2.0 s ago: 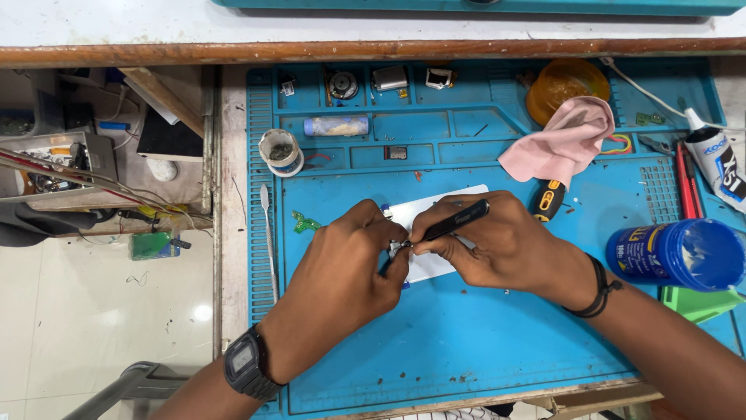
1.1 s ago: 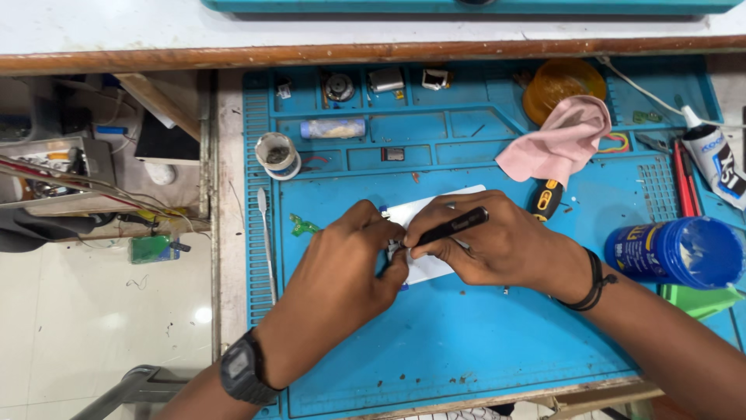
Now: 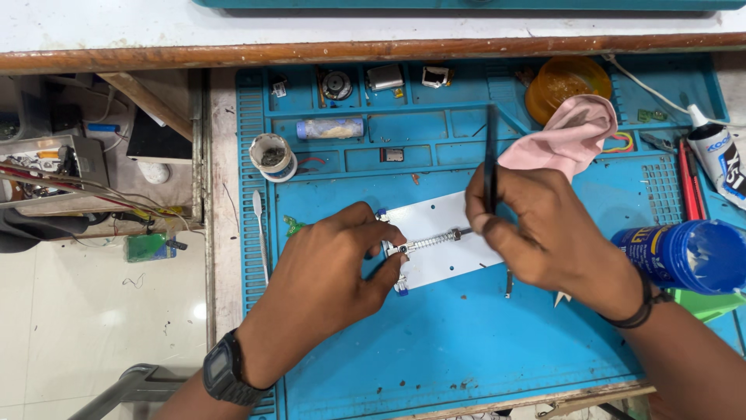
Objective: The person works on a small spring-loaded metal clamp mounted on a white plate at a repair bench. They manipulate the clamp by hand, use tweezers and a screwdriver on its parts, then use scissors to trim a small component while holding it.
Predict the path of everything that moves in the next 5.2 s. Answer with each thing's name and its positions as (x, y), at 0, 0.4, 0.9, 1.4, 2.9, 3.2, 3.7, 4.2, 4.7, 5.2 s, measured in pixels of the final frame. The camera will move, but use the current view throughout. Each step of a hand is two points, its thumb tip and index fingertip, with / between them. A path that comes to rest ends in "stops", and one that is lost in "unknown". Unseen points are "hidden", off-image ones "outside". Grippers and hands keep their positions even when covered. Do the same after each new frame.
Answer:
black tweezers: (491, 166) (475, 209) (448, 172) stops
left hand: (399, 263)/(396, 244) (397, 261)/(396, 244) (397, 259)/(393, 236) (372, 269)/(405, 248) (381, 269)/(388, 218) (381, 271)/(396, 218) (371, 264)/(392, 222) (377, 295)/(395, 228) (393, 288)/(404, 221) (394, 285)/(406, 223)
right hand: (487, 222)/(481, 219) (470, 225)/(471, 214) (468, 186)/(465, 162) (459, 242)/(451, 227) (462, 248)/(437, 234) (461, 245)/(447, 239) (465, 254)/(452, 239) (467, 233)/(458, 217) (479, 235)/(479, 222) (483, 256)/(471, 232)

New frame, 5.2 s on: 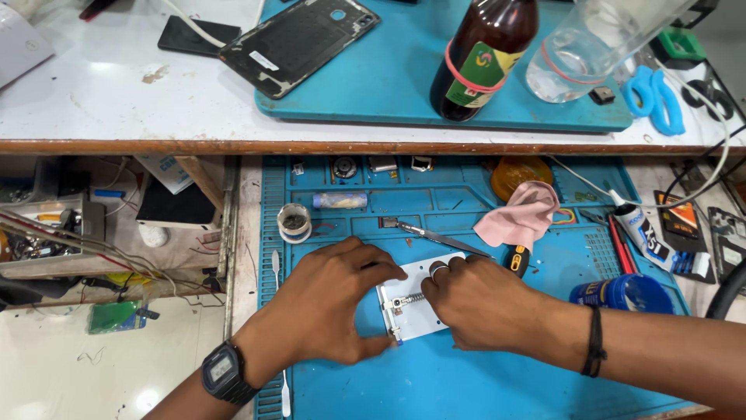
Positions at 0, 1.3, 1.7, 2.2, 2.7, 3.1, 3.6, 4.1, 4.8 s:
white plate with spring-loaded clamp: (422, 297) (421, 292) (420, 293) (429, 289) (430, 299) (422, 296) (420, 292) (419, 292) (409, 288)
left hand: (386, 343)/(396, 284) (422, 298)/(418, 287) (417, 298)/(415, 280) (427, 296)/(421, 284) (430, 318)/(416, 281) (423, 310)/(415, 259) (424, 314)/(410, 257) (426, 333)/(422, 241) (373, 352)/(391, 280)
right hand: (465, 317)/(452, 295) (442, 291)/(441, 287) (429, 294)/(444, 291) (461, 298)/(437, 280) (445, 291)/(442, 289) (442, 299)/(435, 287) (452, 299)/(460, 293) (441, 308)/(446, 290) (450, 299)/(437, 280)

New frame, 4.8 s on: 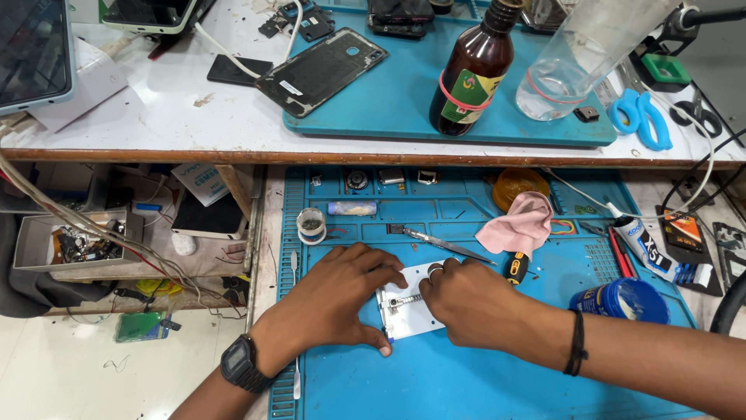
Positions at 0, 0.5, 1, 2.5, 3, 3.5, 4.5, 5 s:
left hand: (382, 358)/(400, 289) (380, 344)/(398, 282) (381, 337)/(398, 285) (421, 313)/(412, 292) (417, 313)/(414, 291) (408, 322)/(413, 284) (417, 312)/(414, 287) (413, 329)/(411, 266)
right hand: (459, 312)/(446, 293) (451, 307)/(448, 291) (450, 314)/(437, 292) (445, 309)/(444, 286) (448, 322)/(435, 294) (434, 319)/(438, 317) (446, 310)/(439, 293) (435, 322)/(436, 302)

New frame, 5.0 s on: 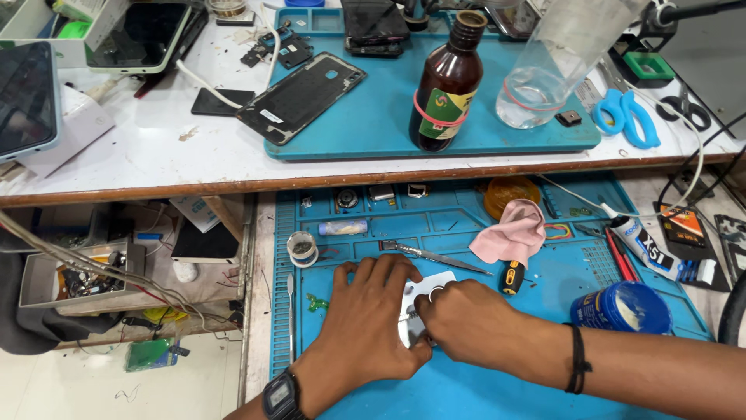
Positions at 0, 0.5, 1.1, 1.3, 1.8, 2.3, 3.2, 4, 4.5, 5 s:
white plate with spring-loaded clamp: (417, 309) (412, 308) (418, 311) (416, 313) (414, 317) (410, 321) (427, 320) (431, 322) stops
left hand: (416, 344)/(410, 279) (403, 336)/(400, 282) (397, 310)/(393, 305) (395, 331)/(392, 313) (390, 332)/(390, 321) (391, 334)/(385, 320) (382, 313)/(388, 310) (396, 341)/(397, 335) stops
right hand: (440, 334)/(440, 314) (424, 332)/(438, 317) (423, 318)/(443, 314) (422, 314)/(444, 314) (419, 330)/(433, 327) (420, 329)/(412, 309) (442, 325)/(431, 314) (432, 340)/(420, 325) (452, 327)/(451, 312) (456, 324)/(466, 324)

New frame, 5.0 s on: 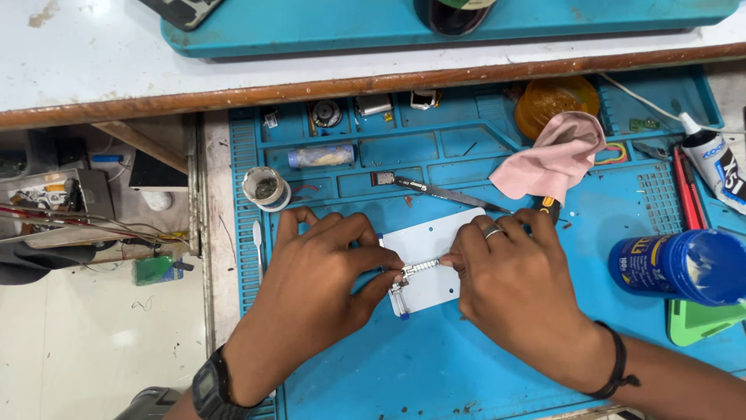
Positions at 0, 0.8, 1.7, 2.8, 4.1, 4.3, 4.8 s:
white plate with spring-loaded clamp: (436, 261) (409, 265) (436, 255) (487, 219) (445, 259) stops
left hand: (392, 282)/(395, 274) (312, 254)/(338, 236) (416, 253)/(419, 235) (485, 281)/(474, 253) (407, 236)/(409, 220) (397, 247)/(394, 235) (382, 264)/(404, 244)
right hand: (463, 257)/(474, 258) (404, 266)/(422, 245) (435, 274)/(445, 243) (505, 184)/(500, 166) (502, 218)/(498, 209) (513, 221)/(501, 206) (509, 213)/(490, 184)

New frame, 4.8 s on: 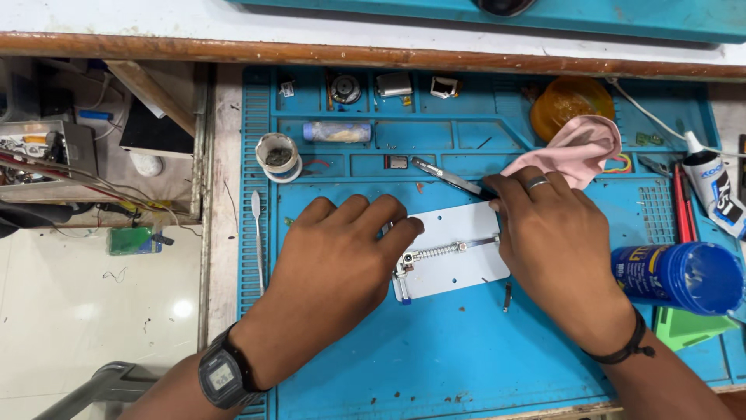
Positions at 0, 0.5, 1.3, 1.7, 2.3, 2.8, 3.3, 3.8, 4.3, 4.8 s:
black tweezers: (464, 184) (458, 187) (544, 204) (516, 229) (502, 241) (481, 236) (476, 234) (474, 238) stops
left hand: (380, 251)/(404, 233) (402, 268)/(388, 267) (404, 245)/(405, 237) (425, 267)/(420, 254) (423, 275)/(429, 238) (417, 257)/(424, 223) (420, 255)/(424, 220) (416, 257)/(425, 218) (417, 254)/(421, 225) (414, 255)/(421, 225)
right hand: (508, 214)/(493, 183) (520, 205)/(495, 170) (509, 238)/(499, 214) (468, 259)/(471, 239) (447, 265)/(463, 240) (441, 261)/(460, 246) (438, 260)/(458, 252) (435, 259)/(449, 242) (432, 258)/(448, 234) (427, 262)/(446, 239)

